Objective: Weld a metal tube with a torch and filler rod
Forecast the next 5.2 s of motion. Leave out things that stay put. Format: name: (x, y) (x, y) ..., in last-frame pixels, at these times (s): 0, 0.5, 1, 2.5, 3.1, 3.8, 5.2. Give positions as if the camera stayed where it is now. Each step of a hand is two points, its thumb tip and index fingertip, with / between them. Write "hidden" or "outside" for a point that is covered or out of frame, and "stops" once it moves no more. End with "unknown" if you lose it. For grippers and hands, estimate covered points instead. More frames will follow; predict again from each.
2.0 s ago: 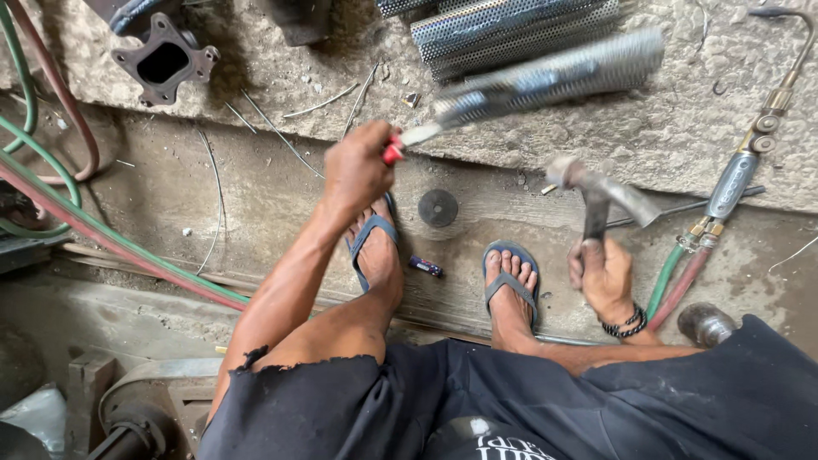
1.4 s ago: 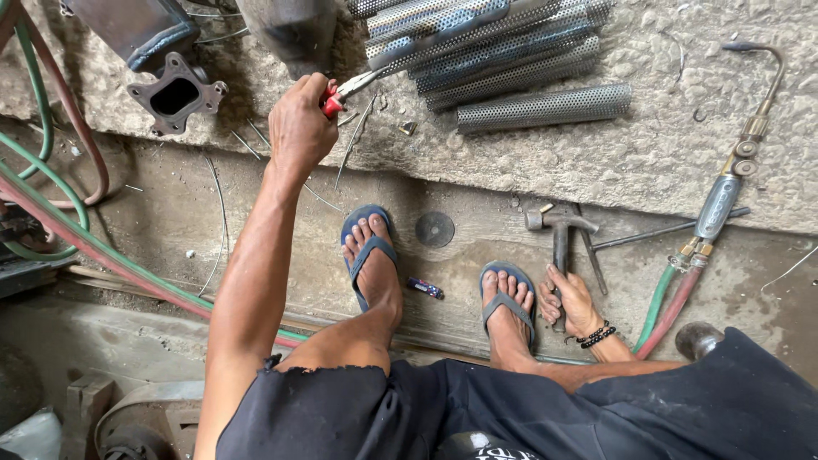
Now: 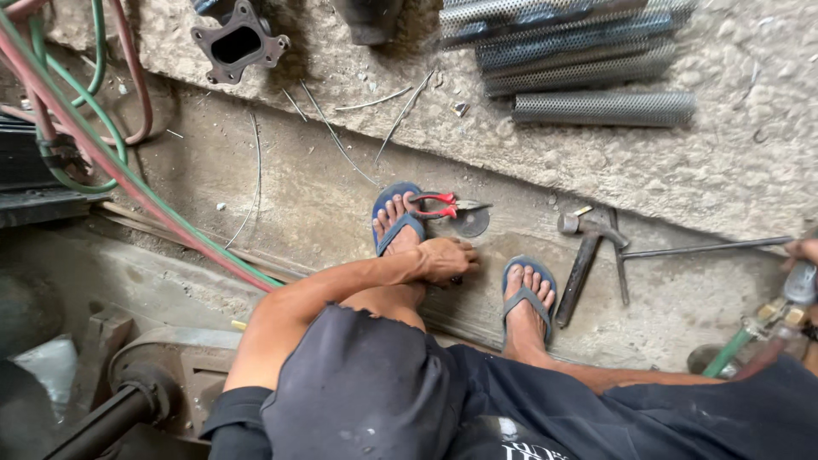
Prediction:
gas welding torch with hoses: (805, 262) (762, 213) (612, 226) (574, 222) (639, 189) (741, 164) (743, 156)
dark blue lighter: (454, 277) (479, 255) (479, 108) (452, 141) (368, 154) (436, 115) (567, 61)
thin filler rod: (403, 115) (403, 115) (403, 115) (403, 115) (401, 111) (491, 61) (595, 19)
left hand: (447, 284)/(471, 270) (481, 267)/(484, 263) (465, 73)/(493, 68) (444, 102)/(472, 134) (383, 154)/(379, 144) (455, 104)/(447, 98) (570, 47)/(572, 46)
right hand: (781, 242)/(783, 265) (735, 220)/(708, 193) (582, 204)/(574, 195) (552, 211)/(548, 192) (637, 174)/(617, 157) (731, 140)/(693, 167) (730, 127)/(696, 148)

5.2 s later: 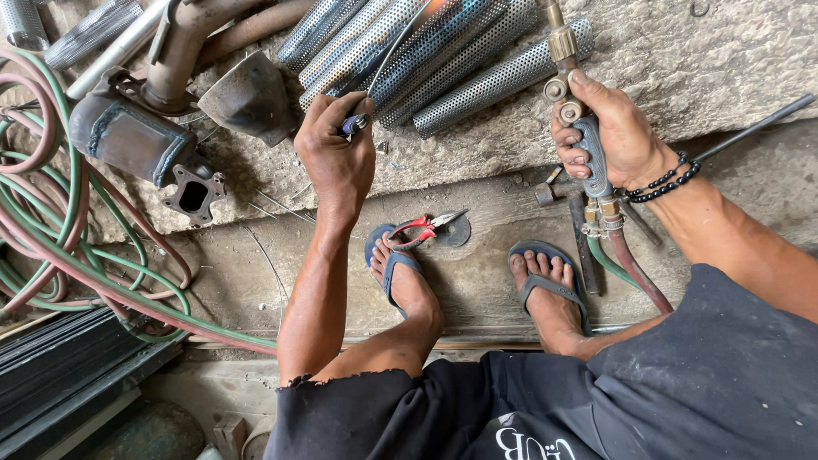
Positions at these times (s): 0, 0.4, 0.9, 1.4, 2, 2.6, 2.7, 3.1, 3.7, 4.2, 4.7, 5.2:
gas welding torch with hoses: (575, 112) (574, 112) (572, 111) (573, 113) (573, 114) (571, 115) (571, 114) (570, 115) (568, 117) (564, 118) stops
thin filler rod: (392, 49) (393, 49) (390, 49) (390, 51) (388, 55) (386, 57) (385, 56) (384, 58) (383, 60) (381, 62) stops
right hand: (574, 74)/(559, 106) (570, 74)/(562, 110) (568, 76)/(558, 108) (569, 75)/(561, 111) (567, 76)/(562, 112) (566, 77)/(559, 114) (566, 76)/(558, 112) (564, 77)/(557, 115) (560, 78)/(550, 113) (557, 80)/(545, 109) (555, 82)/(545, 118) (550, 85)/(539, 113)

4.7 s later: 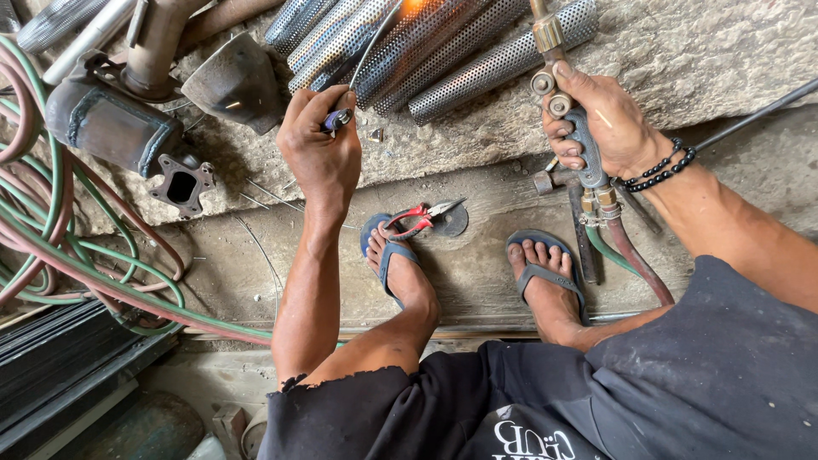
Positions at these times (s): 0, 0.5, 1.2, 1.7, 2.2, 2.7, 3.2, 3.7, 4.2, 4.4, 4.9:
gas welding torch with hoses: (565, 106) (561, 108) (556, 111) (553, 112) (545, 119) (540, 119) (524, 137) (516, 133) stops
dark blue lighter: (336, 120) (334, 123) (328, 129) (328, 130) (322, 135) (320, 135) (283, 164) (300, 155) stops
thin filler rod: (372, 45) (369, 49) (364, 51) (364, 53) (352, 66) (349, 67) (308, 94) (327, 84) (332, 84) (329, 86) (326, 89)
left hand: (348, 95)/(350, 91) (347, 96)/(349, 95) (342, 101)/(341, 98) (340, 104)/(340, 99) (336, 112)/(332, 104) (334, 111)/(332, 108) (293, 137)/(297, 131) (309, 133)/(312, 130) stops
right hand: (558, 66)/(547, 103) (553, 68)/(540, 98) (546, 72)/(539, 110) (542, 75)/(530, 104) (535, 81)/(538, 123) (530, 80)/(530, 117) (506, 93)/(517, 143) (503, 97)/(510, 134) (504, 96)/(508, 129) (501, 98)/(503, 131) (499, 101)/(498, 132)

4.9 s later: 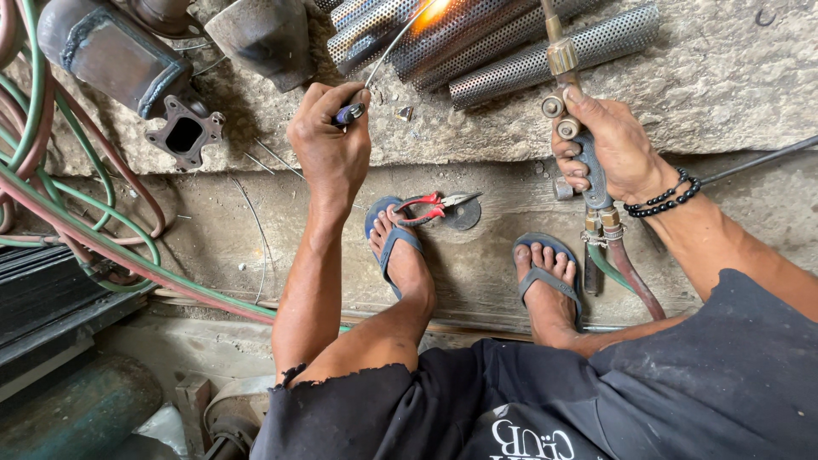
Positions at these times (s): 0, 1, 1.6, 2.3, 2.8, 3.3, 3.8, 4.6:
gas welding torch with hoses: (574, 129) (551, 146) (451, 182) stops
dark blue lighter: (349, 114) (274, 160) (269, 188) (276, 180) (274, 181) stops
thin filler rod: (391, 46) (306, 74) (290, 123) stops
left hand: (363, 91)/(366, 88) (290, 133)/(289, 131) (278, 167)/(280, 164) (284, 158)/(287, 155) (282, 159)/(284, 156) stops
right hand: (569, 90)/(556, 123) (549, 109)/(544, 151) (435, 146)/(446, 187) (438, 140)/(446, 180) (436, 141)/(447, 181) (433, 142)/(444, 182) (432, 142)/(442, 182) (440, 149)/(437, 171)

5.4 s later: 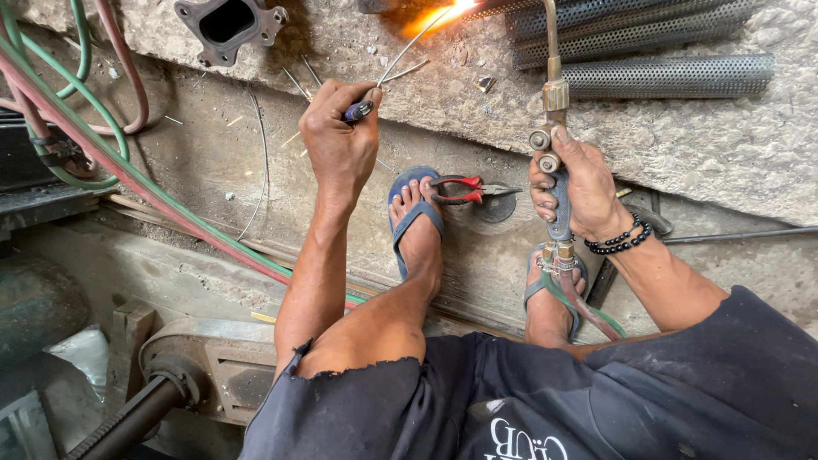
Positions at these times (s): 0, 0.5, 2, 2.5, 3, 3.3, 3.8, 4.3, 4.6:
gas welding torch with hoses: (556, 162) (562, 166) (627, 160) (623, 162) (625, 160) (622, 161) (615, 160) stops
dark blue lighter: (357, 111) (339, 109) (434, 78) (435, 80) (429, 80) (425, 81) (424, 82) (420, 83) (417, 83)
thin filler rod: (406, 49) (390, 38) (493, 23) (492, 26) (490, 21) (486, 22) (483, 24) (476, 26) (474, 25)
left hand: (376, 90)/(380, 90) (363, 87)/(363, 78) (459, 58)/(463, 58) (459, 60)/(463, 62) (454, 60)/(458, 62) (449, 60)/(453, 60) (448, 61)/(452, 63) (443, 61)/(448, 61) (441, 61)/(443, 61)
right hand: (557, 130)/(535, 151) (568, 133)/(550, 162) (637, 128)/(613, 161) (632, 129)/(612, 166) (634, 127)/(606, 154) (631, 127)/(602, 156) (623, 127)/(596, 154) (619, 128)/(596, 162) (618, 126)/(594, 162)

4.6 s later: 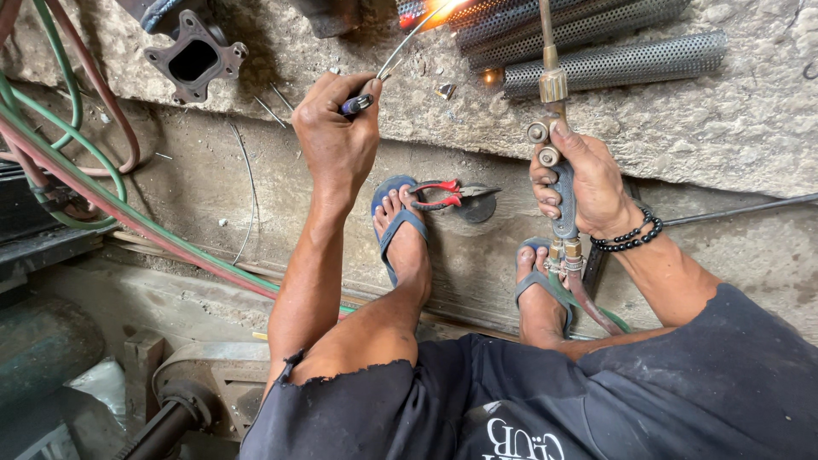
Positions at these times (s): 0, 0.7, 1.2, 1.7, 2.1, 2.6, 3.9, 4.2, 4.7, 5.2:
gas welding torch with hoses: (556, 157) (551, 156) (548, 156) (546, 158) (545, 157) (539, 158) (777, 180) (806, 200) outside (811, 211)
dark blue lighter: (357, 105) (353, 104) (341, 105) (341, 107) (331, 111) (328, 115) (292, 165) (317, 175) (321, 175) (286, 139)
thin filler rod: (401, 45) (400, 43) (386, 53) (385, 53) (380, 48) (375, 54) (335, 122) (358, 133) (363, 124) (347, 74)
left hand: (376, 81)/(378, 81) (371, 84)/(374, 83) (364, 85)/(367, 86) (362, 85)/(366, 87) (352, 86)/(354, 90) (349, 91)/(353, 95) (323, 153)/(324, 146) (349, 172)/(346, 161) (354, 167)/(353, 162) (320, 128)/(320, 115)
right hand: (557, 123)/(543, 160) (551, 123)/(533, 148) (549, 126)/(534, 158) (545, 128)/(532, 159) (543, 128)/(531, 161) (536, 129)/(531, 162) (807, 153)/(753, 169) outside/(774, 181) (790, 202)/(785, 236) (777, 219)/outside

